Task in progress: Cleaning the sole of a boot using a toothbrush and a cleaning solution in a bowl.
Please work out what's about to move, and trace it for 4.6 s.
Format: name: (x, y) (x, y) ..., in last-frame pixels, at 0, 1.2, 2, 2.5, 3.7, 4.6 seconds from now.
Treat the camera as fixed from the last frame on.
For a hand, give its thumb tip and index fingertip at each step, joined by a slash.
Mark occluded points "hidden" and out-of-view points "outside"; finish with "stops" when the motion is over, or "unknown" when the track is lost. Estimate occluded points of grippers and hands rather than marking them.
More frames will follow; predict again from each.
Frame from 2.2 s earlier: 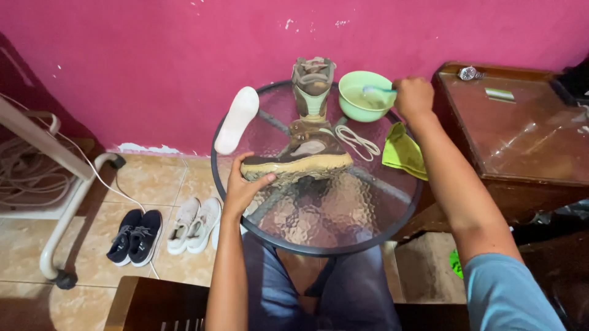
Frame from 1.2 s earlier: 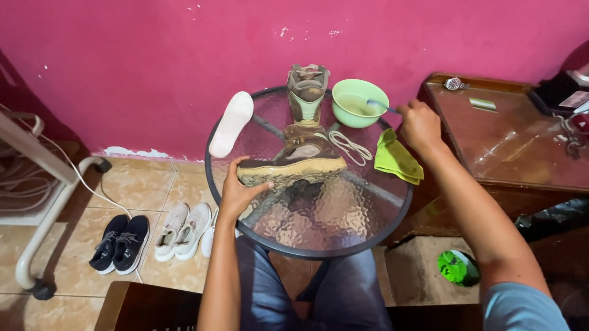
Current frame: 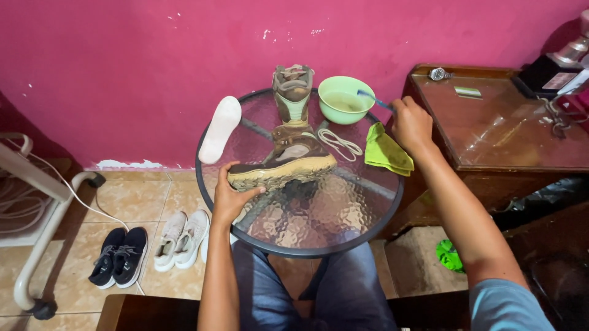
blue toothbrush: (380, 102) (350, 179) (340, 176) (331, 171) (342, 169) (344, 184)
left hand: (263, 191)/(235, 161) (265, 197)/(244, 173) stops
right hand: (397, 117)/(392, 109) (356, 194)/(355, 190) (345, 190)/(344, 183) (342, 185)/(338, 176) (354, 181)/(353, 176) (351, 200)/(350, 196)

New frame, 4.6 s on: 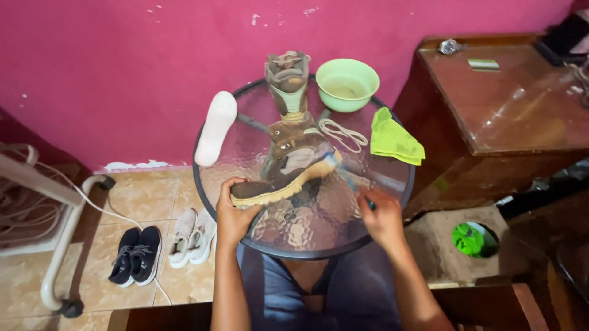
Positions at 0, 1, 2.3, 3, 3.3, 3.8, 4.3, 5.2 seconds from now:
blue toothbrush: (349, 179) (343, 179) (321, 185) (303, 201) (316, 193) (319, 189) (317, 192) (310, 167)
right hand: (358, 197)/(356, 192) (351, 194)/(351, 187) (337, 201)/(336, 199) (314, 214)/(311, 206) (329, 208)/(327, 200) (330, 206)/(329, 196) (326, 209)/(324, 200) (321, 170)/(321, 164)

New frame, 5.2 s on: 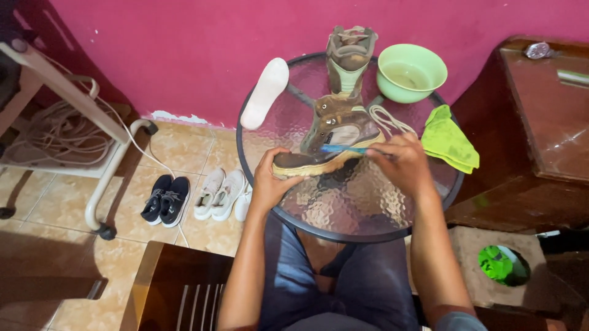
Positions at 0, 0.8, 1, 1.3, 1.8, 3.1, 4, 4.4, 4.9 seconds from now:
blue toothbrush: (354, 150) (348, 161) (350, 157) (339, 175) (342, 183) (350, 187) (339, 193) (330, 181) (320, 181)
left hand: (305, 179)/(287, 149) (305, 180)/(288, 151) (305, 178)/(286, 150) (303, 178)/(284, 152) (315, 193)/(293, 164) (317, 193)/(290, 156) (316, 191)/(286, 155) (318, 191)/(286, 156) (316, 189)/(283, 159)
right hand: (366, 155)/(367, 149) (357, 166)/(358, 164) (362, 164)/(366, 160) (356, 188)/(355, 186) (353, 195)/(354, 189) (360, 203)/(358, 194) (350, 210)/(345, 199) (340, 197)/(332, 187) (329, 198)/(324, 188)

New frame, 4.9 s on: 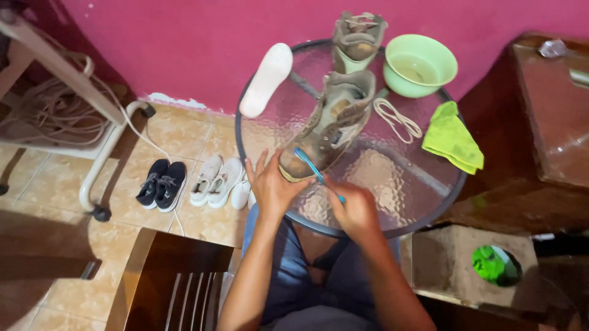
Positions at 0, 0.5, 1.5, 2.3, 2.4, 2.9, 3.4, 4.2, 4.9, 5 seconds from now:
blue toothbrush: (318, 174) (322, 179) (320, 188) (306, 181) (316, 193) (327, 201) (363, 186) (307, 196) (310, 192) (324, 183)
left hand: (313, 182)/(281, 149) (313, 183)/(281, 150) (311, 181)/(281, 151) (303, 181)/(282, 150) (305, 182)/(282, 152) (299, 185)/(281, 152) (304, 172)/(287, 152) (309, 181)/(292, 155) stops
right hand: (326, 191)/(322, 181) (329, 194)/(326, 186) (334, 205)/(328, 196) (322, 197)/(312, 189) (330, 209)/(326, 199) (337, 217)/(333, 205) (370, 207)/(371, 194) (315, 210)/(313, 201) (321, 207)/(318, 199) (330, 198)/(327, 188)

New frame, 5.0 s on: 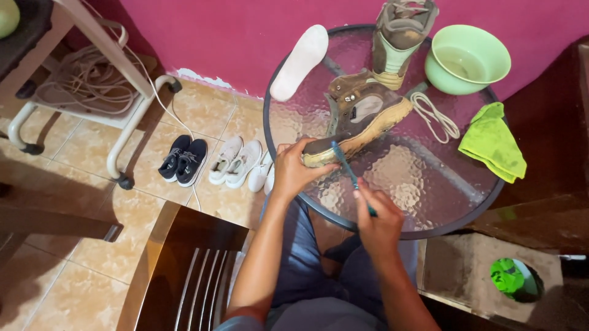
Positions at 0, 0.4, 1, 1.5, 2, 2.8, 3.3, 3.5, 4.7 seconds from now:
brown hiking boot: (356, 120) (358, 119) (359, 117) (363, 115) (363, 115) (361, 116) (356, 135) (356, 136) (356, 130)
blue toothbrush: (352, 177) (348, 181) (364, 162) (350, 169) (355, 164) (392, 148) (372, 164) (401, 154) (422, 155)
left hand: (334, 172)/(319, 143) (332, 171)/(316, 142) (330, 160)/(304, 125) (334, 155)/(310, 120) (334, 153)/(308, 122) (329, 150)/(302, 118) (326, 158)/(306, 126) (318, 149)/(301, 119) (314, 136)/(304, 116)
right hand: (357, 192)/(355, 182) (359, 199)/(356, 191) (369, 185)/(366, 181) (353, 186)/(353, 172) (357, 183)/(357, 166) (392, 174)/(396, 154) (375, 183)/(374, 165) (393, 182)/(393, 166) (423, 178)/(428, 161)

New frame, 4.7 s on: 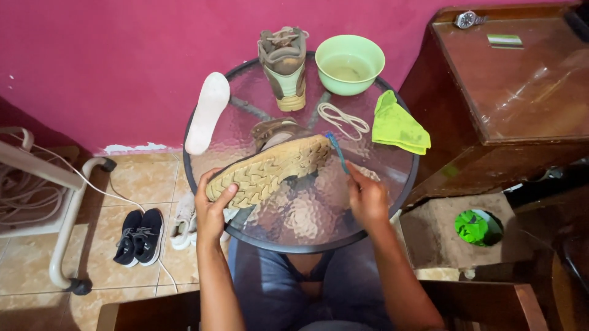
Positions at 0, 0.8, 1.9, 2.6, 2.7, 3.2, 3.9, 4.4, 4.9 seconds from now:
blue toothbrush: (342, 162) (328, 170) (349, 161) (347, 159) (336, 170) (317, 171) (304, 178) (300, 183) (290, 185)
left hand: (233, 184)/(220, 167) (237, 185)/(222, 168) (240, 189)/(223, 169) (247, 194)/(227, 171) (249, 195)/(229, 172) (250, 196)/(230, 172) (250, 195)/(229, 172) (245, 189)/(226, 171) (243, 187)/(224, 169)
right hand: (351, 181)/(348, 165) (335, 187)/(330, 175) (359, 176)/(355, 164) (357, 176)/(353, 164) (348, 188)/(343, 177) (332, 193)/(325, 185) (321, 202)/(313, 194) (309, 206)/(302, 189) (300, 206)/(294, 189)

